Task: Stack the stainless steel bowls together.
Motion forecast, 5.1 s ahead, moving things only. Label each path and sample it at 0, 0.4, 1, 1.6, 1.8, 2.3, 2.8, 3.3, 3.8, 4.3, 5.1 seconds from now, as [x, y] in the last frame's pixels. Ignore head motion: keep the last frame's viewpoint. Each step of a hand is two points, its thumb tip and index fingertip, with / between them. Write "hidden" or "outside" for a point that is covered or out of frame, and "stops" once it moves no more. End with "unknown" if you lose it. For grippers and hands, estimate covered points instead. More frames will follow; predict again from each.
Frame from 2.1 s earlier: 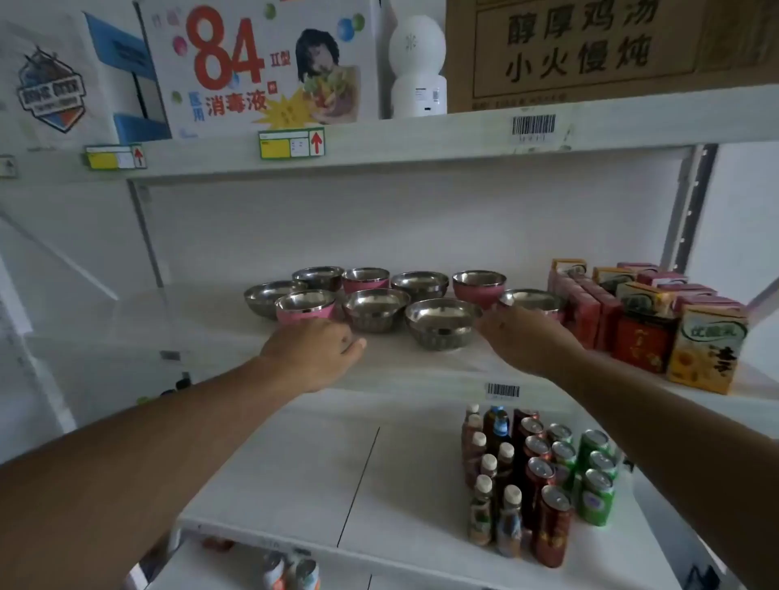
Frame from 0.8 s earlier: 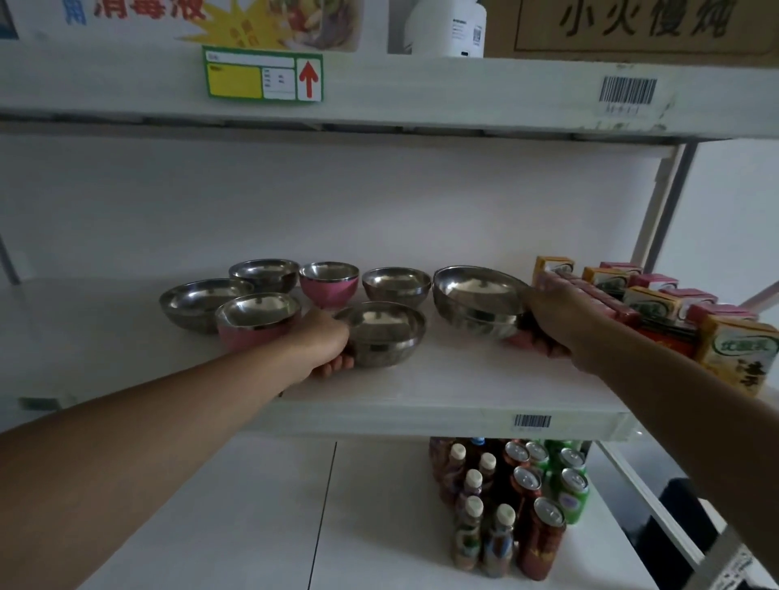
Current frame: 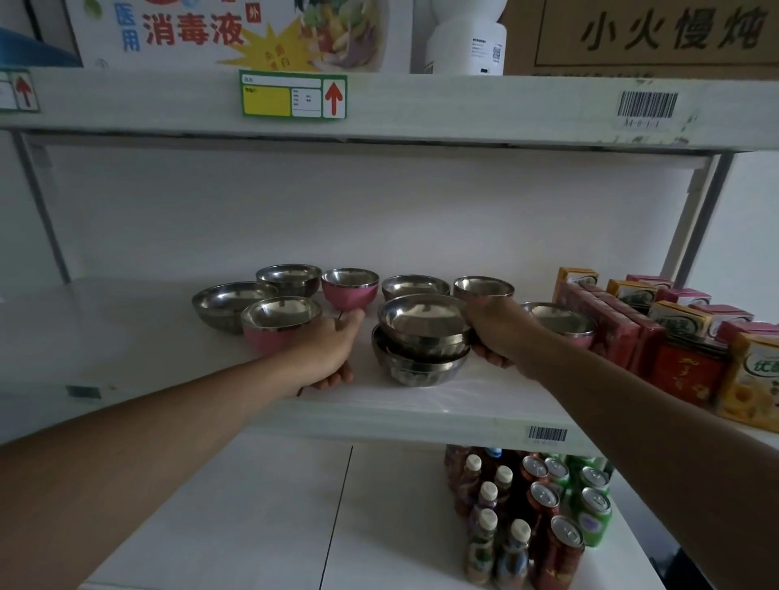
stainless steel bowl: [426, 325] [420, 340] stops
stainless steel bowl: [228, 304] [228, 304] [228, 304] [228, 304] [228, 304] [228, 304] [228, 304] [246, 307] [237, 302] [218, 300] [215, 274]
stainless steel bowl: [288, 279] [288, 279] [288, 279] [288, 279] [288, 279] [288, 279] [288, 279] [288, 279] [286, 279] [289, 253] [326, 251]
left hand: [358, 310]/[356, 334] [357, 316]/[325, 356] [340, 391]/[326, 387] [211, 411]/[202, 419] [190, 385]/[177, 402] [173, 322]/[148, 351] [198, 283]/[179, 308] [213, 291]/[202, 315] [206, 288]/[199, 307] [175, 291]/[179, 308] [167, 278]/[174, 293]
right hand: [461, 305]/[463, 332] [467, 298]/[465, 326] [482, 368]/[476, 353] [418, 399]/[422, 423] [352, 379]/[354, 404] [323, 289]/[326, 308] [319, 279]/[319, 296] [300, 277]/[307, 290] [305, 279]/[310, 291] [309, 259]/[308, 266] [358, 247]/[359, 267]

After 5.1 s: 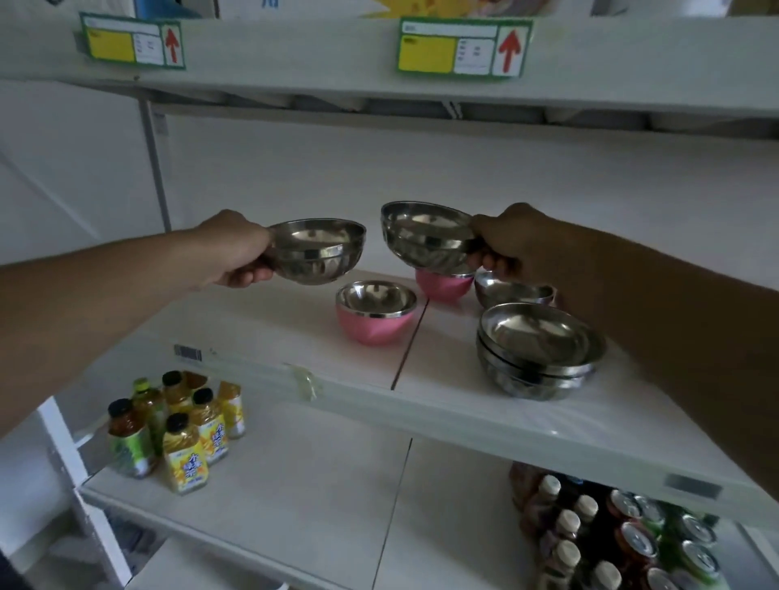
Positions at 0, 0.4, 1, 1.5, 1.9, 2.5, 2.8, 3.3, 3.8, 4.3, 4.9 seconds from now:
stainless steel bowl: [314, 249] [351, 273] [453, 281] [546, 314] [547, 327] [545, 348] stops
stainless steel bowl: [430, 236] [475, 250] [595, 272] [706, 264] [652, 272] [546, 311] [546, 318] stops
left hand: [270, 250]/[274, 265] [296, 273]/[302, 290] [397, 284]/[403, 300] [487, 297]/[490, 325] [496, 279]/[488, 326] [438, 307]/[415, 341] [450, 315]/[424, 349] [424, 336]/[431, 334] [448, 321]/[450, 318] [452, 303]/[451, 303] [446, 303]/[450, 305]
right hand: [468, 234]/[468, 257] [524, 252]/[527, 280] [649, 276]/[651, 307] [773, 269]/[770, 305] [725, 279]/[711, 308] [603, 303]/[607, 335] [625, 292]/[615, 334] [632, 360]/[620, 361] [612, 329]/[606, 349] [562, 296]/[568, 303] [537, 286]/[542, 299]

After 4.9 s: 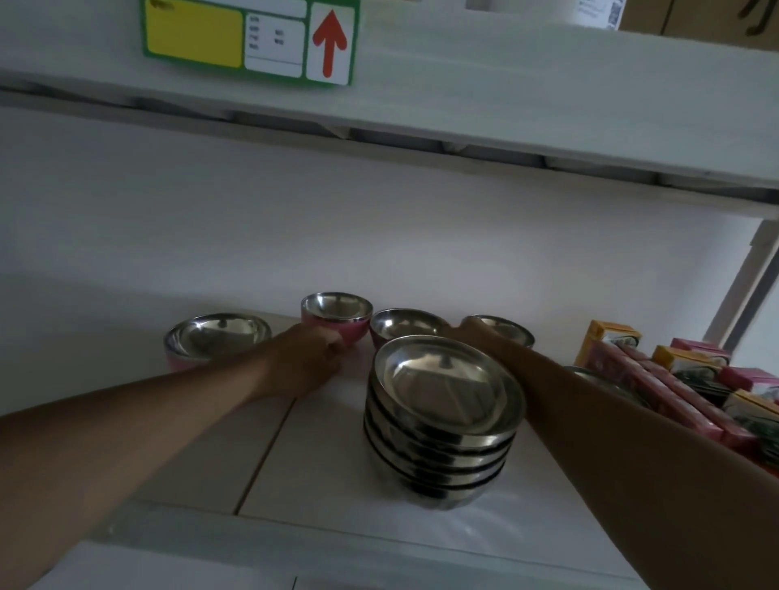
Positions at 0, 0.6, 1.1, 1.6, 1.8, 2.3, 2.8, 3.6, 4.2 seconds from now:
stainless steel bowl: [446, 392] [446, 392] [446, 392] [446, 392] [446, 392] [446, 392] [446, 392] [442, 409] [442, 407]
stainless steel bowl: [410, 326] [453, 289] [471, 296] [439, 358] stops
left hand: [337, 357]/[344, 358] [342, 333]/[357, 324] [319, 361]/[342, 348] [277, 411]/[285, 396] [268, 419]/[281, 403] [292, 441]/[295, 424] [301, 490]/[288, 445] [425, 533]/[389, 419] [419, 494]/[405, 435]
right hand: [440, 333]/[448, 345] [492, 296]/[484, 320] [526, 306]/[521, 335] [508, 342]/[510, 393] [504, 344]/[517, 409] [524, 477]/[524, 444] [521, 499]/[530, 431] [476, 530]/[472, 424] [463, 507]/[466, 451]

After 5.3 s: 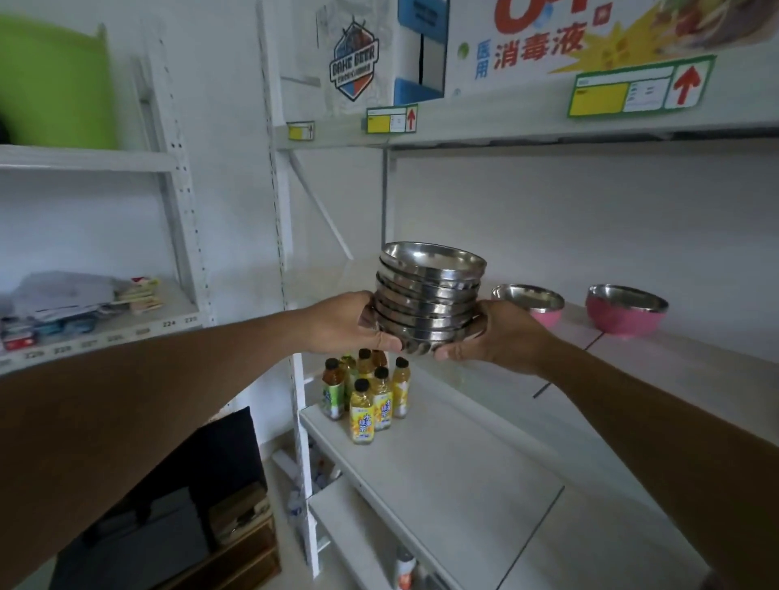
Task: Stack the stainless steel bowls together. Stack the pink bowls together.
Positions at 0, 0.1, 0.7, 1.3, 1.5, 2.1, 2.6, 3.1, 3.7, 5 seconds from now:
stainless steel bowl: [421, 342] [411, 330] [403, 300] [400, 296] stops
stainless steel bowl: [424, 328] [413, 318] [404, 290] [400, 284] stops
stainless steel bowl: [426, 313] [415, 303] [406, 277] [402, 274] stops
stainless steel bowl: [428, 296] [417, 287] [407, 264] [403, 264] stops
stainless steel bowl: [432, 265] [421, 258] [409, 244] stops
pink bowl with steel lining: [531, 304] [531, 304] [531, 304] [531, 304] [531, 304] [531, 304] [531, 304] [531, 304] [531, 304] [477, 310]
left hand: [403, 344]/[405, 322] [392, 331]/[398, 312] [390, 299]/[396, 285] [379, 299]/[371, 286] [373, 286]/[364, 290] [422, 313]/[410, 321] [642, 388]/[599, 391] [623, 363]/[585, 374] [492, 284]/[476, 328] [452, 294]/[447, 325]
right hand: [441, 361]/[445, 326] [425, 346]/[431, 317] [409, 308]/[421, 289] [413, 298]/[434, 290] [421, 300]/[435, 307] [497, 339]/[503, 345] [768, 433]/[770, 440] outside [701, 365]/[705, 383] [641, 316]/[638, 334]

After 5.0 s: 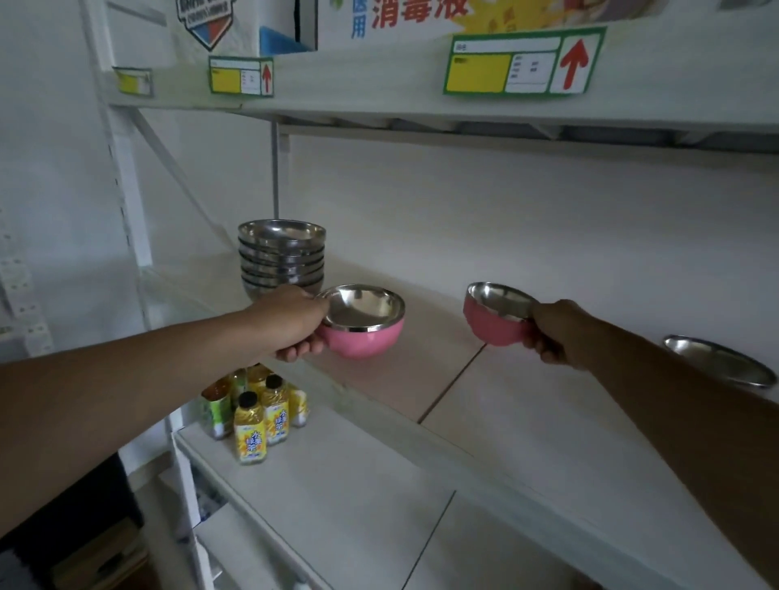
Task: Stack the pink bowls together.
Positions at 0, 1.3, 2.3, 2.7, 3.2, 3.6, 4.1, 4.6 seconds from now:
pink bowl with steel lining: [360, 320] [505, 337] [500, 346] stops
pink bowl with steel lining: [500, 314] [493, 388] stops
pink bowl with steel lining: [718, 362] [718, 362] [718, 362] [718, 362] [718, 362] [718, 362] [711, 374] [687, 341]
left hand: [333, 301]/[326, 339] [462, 309]/[455, 343] [428, 401]/[420, 390] [553, 461]/[537, 472] [739, 448]/[703, 456] [709, 373]/[674, 394] [691, 352]/[664, 364] [667, 326]/[662, 323]
right hand: [527, 318]/[523, 336] [616, 406]/[603, 415] [649, 460]/[649, 462] outside outside outside outside outside

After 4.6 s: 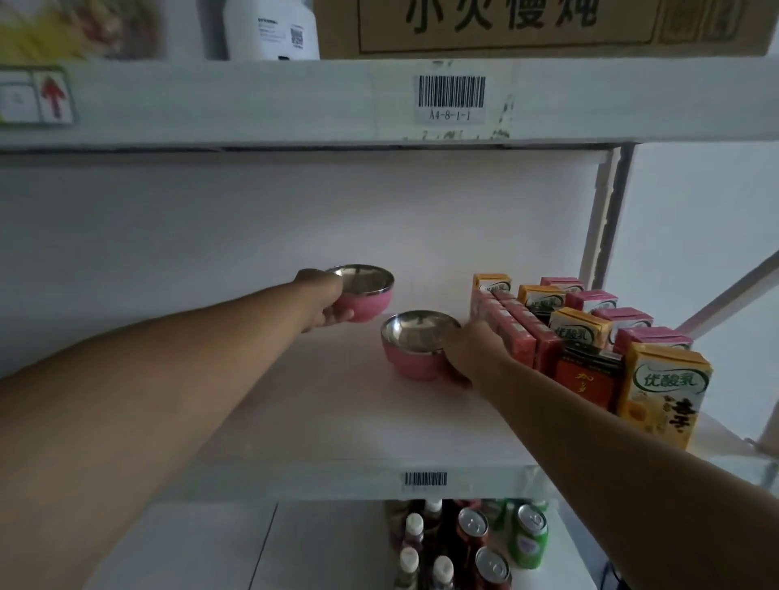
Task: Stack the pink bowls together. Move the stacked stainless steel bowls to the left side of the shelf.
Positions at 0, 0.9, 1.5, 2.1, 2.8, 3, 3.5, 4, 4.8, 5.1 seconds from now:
pink bowl with steel lining: [360, 292] [218, 275] [199, 313] [206, 330] stops
pink bowl with steel lining: [420, 344] [384, 376] [328, 312] [231, 266] [205, 297] stops
left hand: [345, 285]/[347, 284] [160, 262]/[161, 274] [125, 306]/[150, 301] [64, 324]/[90, 329] [12, 399]/[27, 402] [70, 403]/[78, 398] [59, 535]/[67, 479] outside outside outside
right hand: [439, 327]/[455, 336] [418, 356]/[417, 401] [357, 295]/[360, 331] [267, 252]/[263, 283] [268, 289]/[277, 320] [271, 362]/[284, 364] [170, 479]/[192, 447] outside/[9, 436] outside outside

